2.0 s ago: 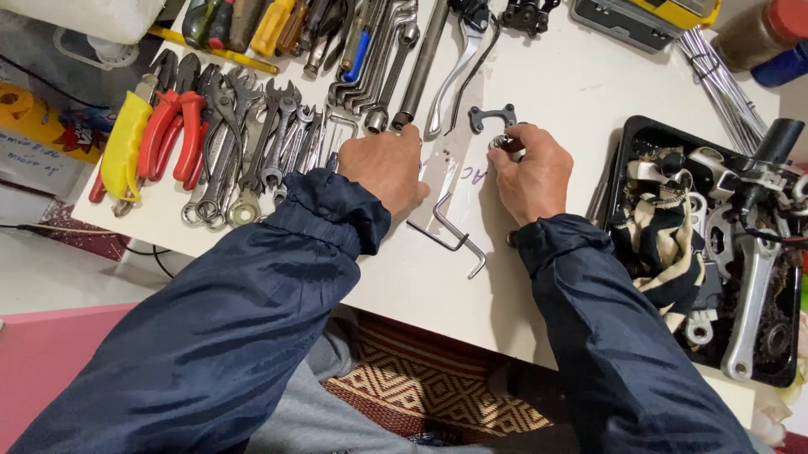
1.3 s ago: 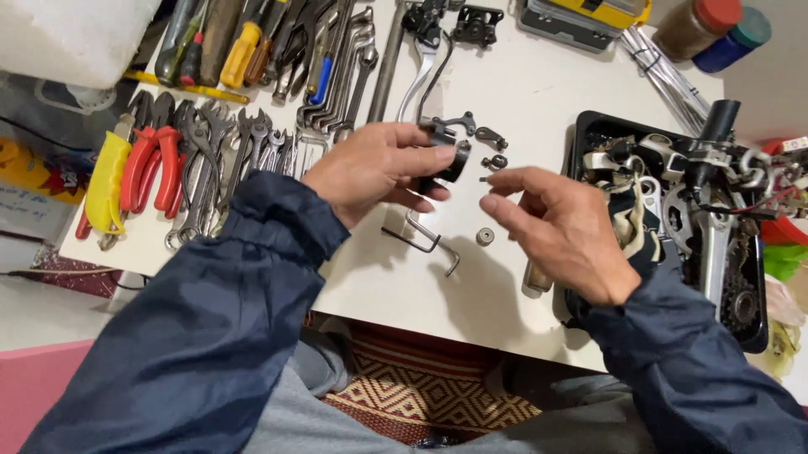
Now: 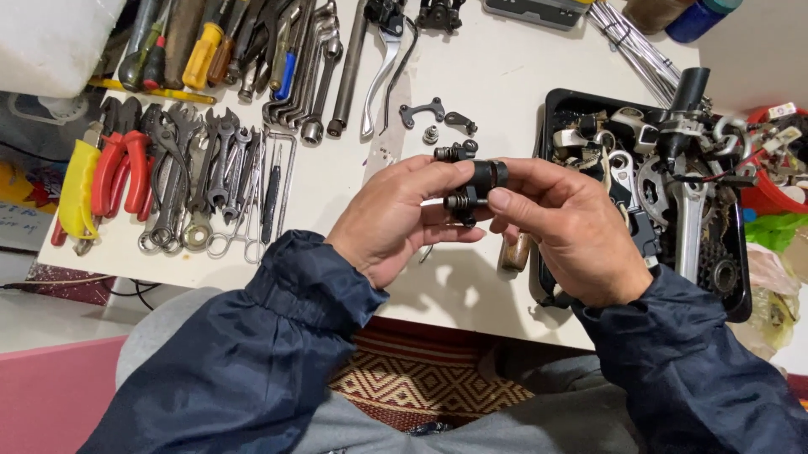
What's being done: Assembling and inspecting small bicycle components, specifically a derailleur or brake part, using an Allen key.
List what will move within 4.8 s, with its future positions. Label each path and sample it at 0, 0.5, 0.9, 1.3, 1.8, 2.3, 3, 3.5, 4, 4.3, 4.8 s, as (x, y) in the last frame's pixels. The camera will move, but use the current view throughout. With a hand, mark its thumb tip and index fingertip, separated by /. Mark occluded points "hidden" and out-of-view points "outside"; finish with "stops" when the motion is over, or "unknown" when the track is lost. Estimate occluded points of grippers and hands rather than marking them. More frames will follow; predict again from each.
black brake caliper body: (472, 184) (477, 186) (466, 171) (460, 169) (448, 166) (455, 170) (451, 179) (449, 174) stops
left hand: (468, 164)/(475, 176) (469, 157)/(467, 173) (452, 150)/(449, 158) (446, 149)/(442, 155) (422, 140)/(458, 160) (435, 138)/(464, 159) (450, 146)/(441, 151) (472, 201)/(463, 144) (468, 182)/(456, 160) (469, 184)/(456, 160) (468, 186)/(457, 168)
right hand: (494, 198)/(479, 169) (495, 197)/(472, 169) (499, 180)/(475, 162) (498, 178)/(475, 174) (501, 178)/(475, 170) (493, 191)/(479, 166) (477, 204)/(475, 204) (492, 191)/(482, 204) (504, 162)/(491, 214) (492, 177)/(489, 204) (492, 190)/(488, 206)

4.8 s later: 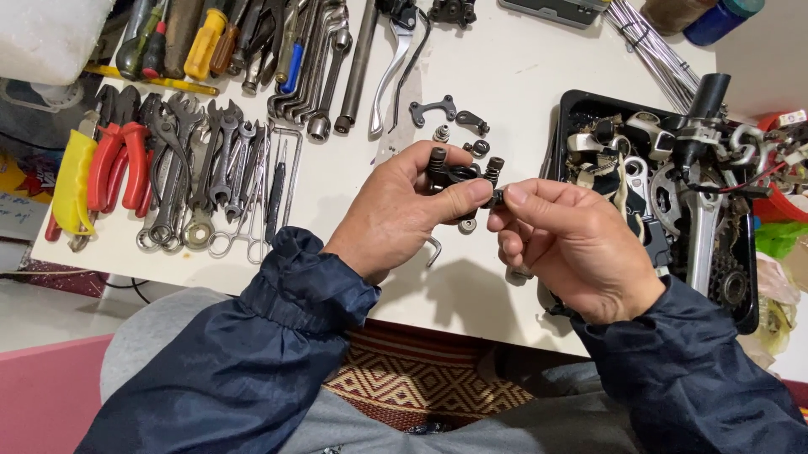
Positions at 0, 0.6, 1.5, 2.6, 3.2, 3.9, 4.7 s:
right hand: (508, 193)/(503, 209) (515, 187)/(502, 207) (493, 197)/(497, 187) (496, 210)/(492, 173) (496, 205)/(499, 191) (497, 211)/(488, 180) (498, 209)/(485, 181)

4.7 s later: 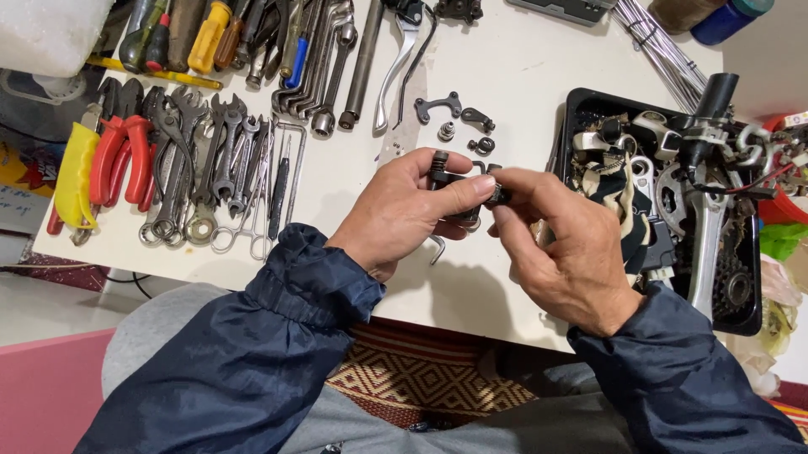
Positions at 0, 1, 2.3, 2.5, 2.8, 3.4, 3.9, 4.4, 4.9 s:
right hand: (504, 208)/(492, 179) (498, 205)/(494, 187) (500, 205)/(494, 188) (491, 209)/(500, 187) (496, 206)/(501, 193) (489, 211)/(498, 187) (497, 210)/(492, 181) (501, 204)/(490, 185) (498, 206)/(497, 192)

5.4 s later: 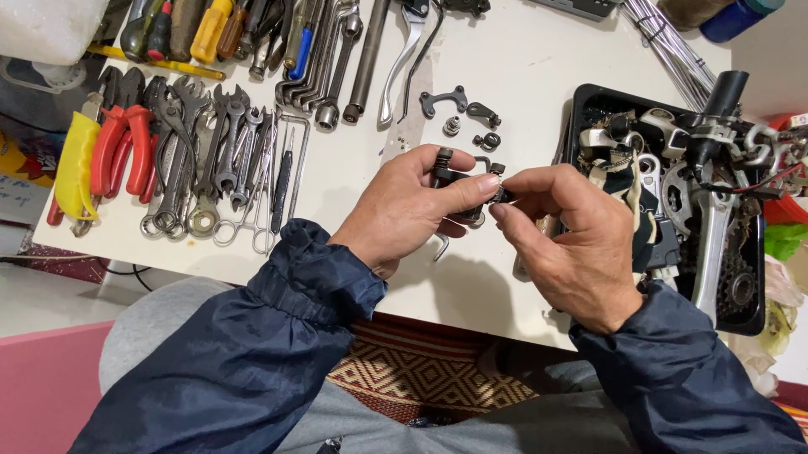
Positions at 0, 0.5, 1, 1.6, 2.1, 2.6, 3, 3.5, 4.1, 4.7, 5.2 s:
left hand: (494, 180)/(478, 168) (485, 161)/(485, 168) (486, 163)/(483, 174) (488, 163)/(486, 171) (487, 162)/(485, 170) (487, 162)/(487, 171) (489, 164)/(484, 175) (485, 160)/(485, 178) (491, 170)/(482, 177) stops
right hand: (500, 201)/(508, 192) (502, 204)/(513, 189) (497, 206)/(514, 189) (505, 207)/(500, 178) (507, 205)/(503, 176) (510, 205)/(506, 180) (508, 207)/(504, 179) (496, 213)/(515, 192) (527, 185)/(513, 198) (531, 177)/(516, 199) (522, 191)/(515, 189)

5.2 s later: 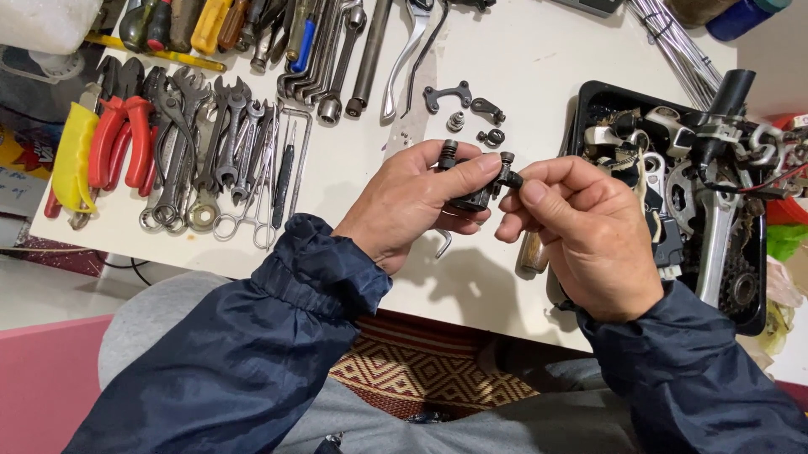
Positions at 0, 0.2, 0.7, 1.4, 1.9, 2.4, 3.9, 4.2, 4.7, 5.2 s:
black brake caliper body: (471, 189) (470, 188) (458, 174) (420, 134) (416, 128) (426, 131) (449, 146) (453, 146) (478, 177) (482, 179)
small black barrel adjuster screw: (514, 180) (513, 180) (521, 168) (490, 139) hidden hidden hidden hidden hidden hidden
left hand: (496, 160)/(485, 167) (493, 160)/(483, 166) (483, 140)/(477, 159) (427, 91)/(430, 109) (425, 87)/(432, 101) (433, 93)/(443, 99) (438, 104)/(477, 140) (444, 101)/(479, 134) (497, 140)/(505, 120) (502, 156)/(492, 184)
right hand: (527, 185)/(519, 184) (526, 186)/(518, 180) (535, 174)/(530, 166) (502, 136)/(501, 132) (480, 134)/(477, 132) (515, 128)/(510, 125) (489, 205)/(485, 148) (487, 206)/(488, 146) (533, 158)/(516, 173) (518, 170)/(516, 202)

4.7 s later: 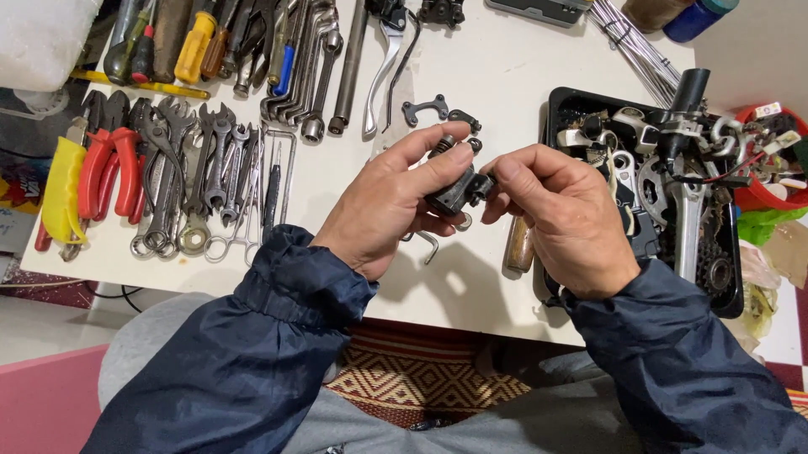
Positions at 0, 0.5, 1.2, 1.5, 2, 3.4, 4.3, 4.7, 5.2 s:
black brake caliper body: (454, 185) (458, 187) (455, 188) (454, 186) (458, 193) (414, 171) (403, 162) (415, 177) (421, 188)
small black Allen key: (466, 180) (466, 180) (466, 180) (466, 180) (466, 180) (466, 180) (466, 180) (465, 175) (463, 164)
left hand: (467, 150)/(475, 130) (474, 164)/(467, 191) (467, 149)/(458, 179) (470, 159)/(453, 161) (473, 159)/(463, 177) (419, 118)/(437, 119) (401, 106)/(425, 113) (422, 131)/(435, 133) (429, 138)/(442, 145)
right hand: (503, 164)/(490, 179) (490, 177)/(492, 206) (495, 179)/(493, 201) (485, 179)/(494, 214) (491, 199)/(486, 210) (419, 240)/(430, 236) (468, 205)/(467, 193) (490, 188)/(486, 178) (482, 183)/(474, 182)

